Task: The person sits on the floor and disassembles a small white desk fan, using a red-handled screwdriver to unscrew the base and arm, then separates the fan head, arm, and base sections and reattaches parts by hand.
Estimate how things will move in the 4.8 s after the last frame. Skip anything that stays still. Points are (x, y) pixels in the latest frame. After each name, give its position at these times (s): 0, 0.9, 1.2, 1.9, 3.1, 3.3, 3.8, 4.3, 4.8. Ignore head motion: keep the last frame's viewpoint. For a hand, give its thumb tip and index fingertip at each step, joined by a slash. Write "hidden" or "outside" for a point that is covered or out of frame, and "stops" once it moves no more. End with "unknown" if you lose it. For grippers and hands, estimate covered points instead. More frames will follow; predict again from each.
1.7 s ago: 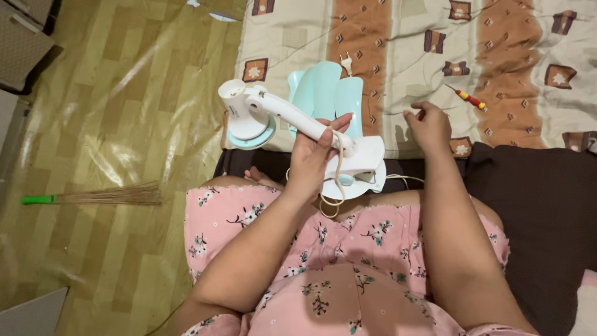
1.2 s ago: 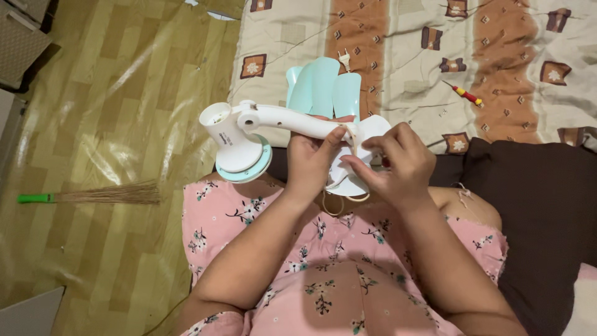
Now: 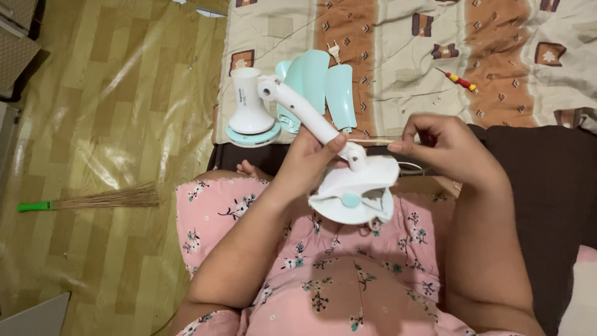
small white desk fan: (310, 119) (304, 134) (298, 136) (296, 134) (306, 132) (309, 129) (316, 125) (312, 117) (315, 117)
long red-handled screwdriver: hidden (413, 200) (412, 191) (391, 188) (390, 179) (386, 176) (432, 150) (394, 156) (387, 172)
left hand: (342, 135)/(341, 127) (326, 149)/(333, 133) (321, 148)/(326, 131) (318, 148)/(325, 131) (327, 145)/(334, 126) (332, 139)/(336, 126) (327, 127)/(326, 116) (335, 121)/(313, 113) (334, 117)/(312, 118)
right hand: (393, 152)/(408, 155) (469, 173)/(433, 181) (485, 178)/(436, 183) (445, 182)/(421, 175) (404, 188)/(403, 172) (396, 171)/(389, 172) (452, 139)/(443, 136) (402, 162)/(405, 153) (394, 178)/(398, 166)

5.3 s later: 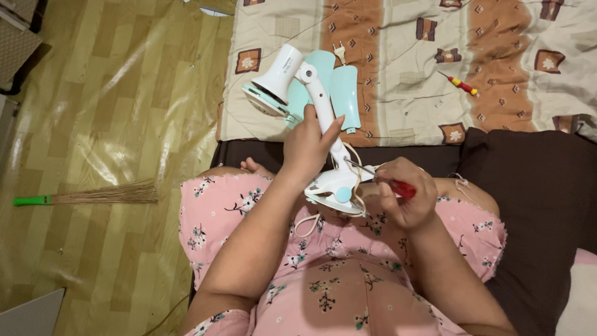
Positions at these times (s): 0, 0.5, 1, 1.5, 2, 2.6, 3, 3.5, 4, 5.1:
small white desk fan: (325, 119) (326, 117) (327, 118) (324, 123) (315, 128) (311, 127) (310, 127) (306, 126) (315, 125) (306, 125)
long red-handled screwdriver: (384, 178) (392, 179) (386, 179) (440, 170) (401, 180) (393, 182) (392, 184) (390, 200) (390, 182) (388, 183)
left hand: (342, 120)/(321, 118) (343, 119)/(322, 116) (345, 121)/(323, 117) (341, 123)/(333, 115) (322, 111)/(326, 131) (316, 108)/(320, 132) (317, 107)/(321, 130) (313, 106)/(316, 127) (326, 113)/(327, 136) (316, 111)/(316, 133)
right hand: (384, 181)/(389, 171) (396, 181)/(400, 169) (387, 181)/(391, 170) (457, 170)/(453, 161) (421, 179)/(423, 171) (412, 181)/(415, 173) (412, 186)/(415, 177) (401, 210)/(409, 198) (412, 184)/(413, 175) (397, 186)/(400, 177)

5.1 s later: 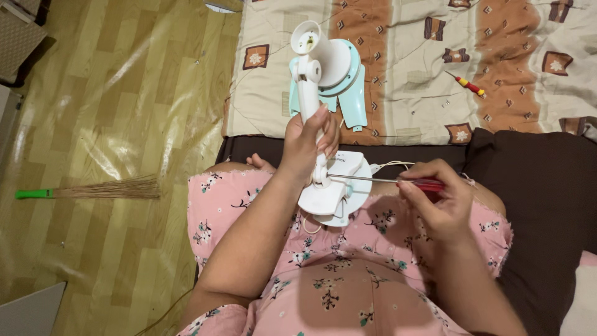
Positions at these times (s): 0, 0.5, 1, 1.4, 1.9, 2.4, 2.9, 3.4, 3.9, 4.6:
small white desk fan: (312, 121) (314, 123) (319, 124) (318, 122) (317, 125) (326, 129) (327, 132) (332, 132) (327, 132) (336, 134)
long red-handled screwdriver: (394, 181) (388, 181) (385, 189) (377, 192) (377, 192) (373, 194) (371, 193) (373, 201) (362, 186) (357, 195)
left hand: (323, 107)/(322, 129) (325, 110)/(322, 137) (331, 113)/(327, 138) (331, 112)/(331, 134) (328, 110)/(327, 134) (341, 121)/(336, 142) (342, 121)/(337, 145) (348, 130)/(344, 144) (341, 120)/(336, 140) (350, 131)/(348, 143)
right hand: (403, 184)/(406, 175) (400, 189)/(398, 177) (396, 196)/(401, 191) (387, 198)/(386, 188) (391, 197)/(388, 194) (375, 198)/(366, 201) (389, 203)/(382, 191) (373, 197)/(365, 214) (388, 198)/(368, 178) (361, 198)/(350, 194)

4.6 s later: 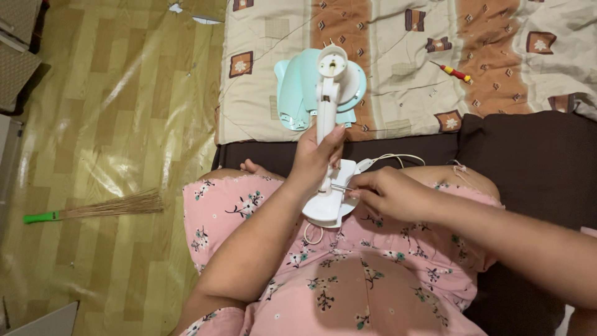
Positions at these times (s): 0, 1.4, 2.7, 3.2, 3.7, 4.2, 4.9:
small white desk fan: (326, 133) (329, 133) (321, 124) (321, 126) (319, 136) (311, 124) (322, 135)
long red-handled screwdriver: (354, 191) (349, 177) (381, 160) (387, 159) (401, 159) (422, 168) (464, 186)
left hand: (340, 129)/(340, 140) (341, 127)/(342, 142) (332, 125)/(327, 113) (336, 124)/(334, 117) (339, 164)/(348, 132) (310, 122)/(323, 125) (309, 119)/(332, 134)
right hand: (357, 194)/(346, 190) (351, 193)/(358, 186) (355, 165)/(362, 148) (359, 164)/(363, 150) (372, 175)/(370, 161) (431, 140)/(441, 128) (447, 182)/(432, 167)

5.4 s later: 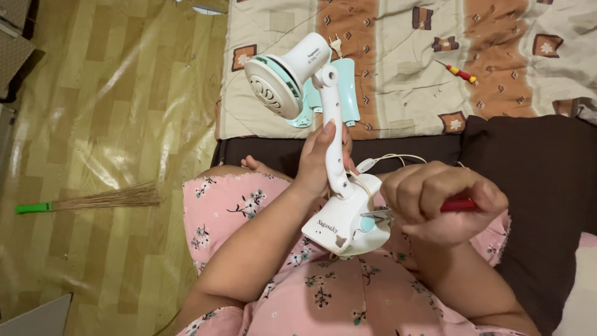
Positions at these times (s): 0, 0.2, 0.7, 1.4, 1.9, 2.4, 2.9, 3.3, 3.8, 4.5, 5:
long red-handled screwdriver: (432, 205) (432, 195) (414, 205) (403, 202) (391, 201) (393, 198) (416, 206) (409, 202) (392, 196) (389, 196) (395, 196)
left hand: (327, 122)/(343, 138) (321, 119)/(341, 138) (310, 118)/(334, 143) (312, 117)/(334, 144) (314, 118)/(334, 144) (313, 118)/(334, 144) (313, 116)/(332, 145) (309, 115)/(330, 145) (315, 115)/(333, 147) stops
right hand: (491, 183)/(440, 217) (505, 177)/(440, 209) (473, 211)/(426, 221) (460, 202)/(417, 214) (439, 208)/(406, 213) (440, 198)/(406, 210) (477, 204)/(432, 220) (461, 201)/(422, 218) (428, 206)/(409, 213) (440, 193)/(407, 206) (448, 192)/(412, 207)

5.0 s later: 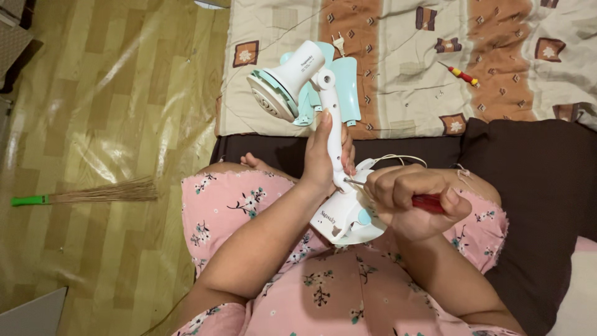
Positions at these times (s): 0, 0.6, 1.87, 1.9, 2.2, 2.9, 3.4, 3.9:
small white desk fan: (333, 136) (333, 139) (335, 137) (335, 137) (328, 130) (294, 127) (295, 122) (302, 145)
long red-handled screwdriver: (399, 196) (392, 197) (387, 183) (387, 182) (380, 172) (366, 147) (355, 149) (371, 161)
left hand: (323, 113)/(339, 144) (323, 115)/(337, 147) (327, 120)/(342, 145) (326, 120)/(342, 145) (316, 110)/(333, 134) (295, 120)/(313, 119) (296, 116)/(316, 120) (328, 103)/(325, 94)
right hand: (453, 194)/(415, 208) (443, 198)/(408, 208) (398, 190)/(390, 197) (394, 186)/(387, 194) (374, 161)/(377, 156) (373, 152)/(369, 151) (372, 164)/(363, 146) (368, 157)/(356, 170)

